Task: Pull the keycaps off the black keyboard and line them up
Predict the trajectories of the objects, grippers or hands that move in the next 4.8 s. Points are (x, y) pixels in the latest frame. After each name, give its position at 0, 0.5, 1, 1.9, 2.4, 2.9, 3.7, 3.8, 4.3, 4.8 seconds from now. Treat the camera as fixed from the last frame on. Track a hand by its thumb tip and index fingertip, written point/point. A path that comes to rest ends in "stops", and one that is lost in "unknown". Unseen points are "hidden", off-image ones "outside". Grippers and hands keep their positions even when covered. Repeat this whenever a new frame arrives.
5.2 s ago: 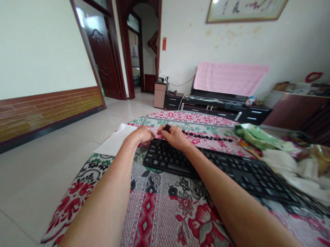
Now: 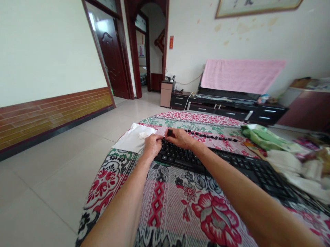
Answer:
black-handled keycap puller: (170, 133) (168, 133) (169, 133) (169, 133) (173, 132) (184, 123) (179, 126) (179, 126) (180, 124) (176, 133)
black keycap: hidden hidden hidden (163, 140) (166, 138) (176, 130) (172, 133) stops
right hand: (167, 138)/(167, 138) (165, 139)/(165, 139) (166, 138)/(166, 139) (166, 140)/(166, 139) (167, 137)/(168, 136) (178, 125)/(179, 125) (175, 129)/(175, 129) (175, 129)/(175, 129) (175, 127)/(176, 127) (171, 139)/(172, 139)

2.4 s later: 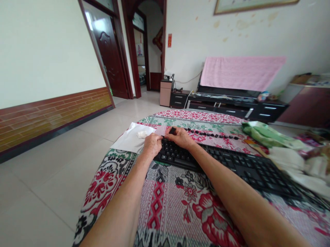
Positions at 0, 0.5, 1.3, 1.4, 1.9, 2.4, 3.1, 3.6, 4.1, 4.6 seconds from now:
black-handled keycap puller: (172, 131) (183, 121) (178, 125) (178, 124) (180, 123) (175, 132) (174, 133) (173, 132) (172, 133) (180, 127)
black keycap: (165, 137) (175, 128) (171, 131) stops
black keycap: hidden hidden hidden hidden hidden hidden hidden hidden (165, 138) (172, 133)
right hand: (166, 136)/(168, 135) (177, 123)/(178, 123) (175, 127)/(174, 128) (174, 127)/(174, 127) (174, 126)/(175, 126) (170, 138)/(171, 138) (170, 137)/(170, 137) (169, 138)/(170, 139) (169, 138)/(170, 141) (173, 132)/(171, 135)

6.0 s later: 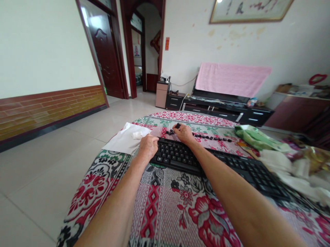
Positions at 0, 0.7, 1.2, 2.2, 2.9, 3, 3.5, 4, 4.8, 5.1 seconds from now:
black-handled keycap puller: (177, 126) (178, 126) (179, 126) (180, 133) (175, 135) (175, 135) (183, 132) (182, 134) (177, 136) (177, 137)
right hand: (175, 129)/(173, 129) (175, 129)/(173, 129) (176, 129)/(174, 128) (175, 136)/(173, 135) (172, 140)/(170, 140) (172, 140)/(169, 140) (176, 135)/(177, 133) (174, 137)/(176, 135) (172, 141)/(171, 139) (171, 140)/(172, 139)

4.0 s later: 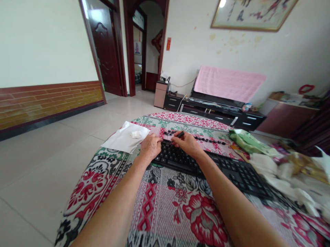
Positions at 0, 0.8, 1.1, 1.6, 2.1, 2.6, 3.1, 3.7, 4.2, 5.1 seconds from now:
black-handled keycap puller: (180, 135) (175, 138) (175, 138) (174, 138) (171, 140) (173, 137) (173, 140) (175, 139) (176, 135) (175, 136)
right hand: (172, 138)/(174, 136) (170, 141)/(169, 140) (169, 141)/(170, 140) (169, 142)/(169, 141) (168, 143)/(167, 144) (169, 140)/(169, 141) (169, 143)/(168, 143) (170, 142)/(169, 141) (171, 139)/(171, 139) (170, 139)/(170, 140)

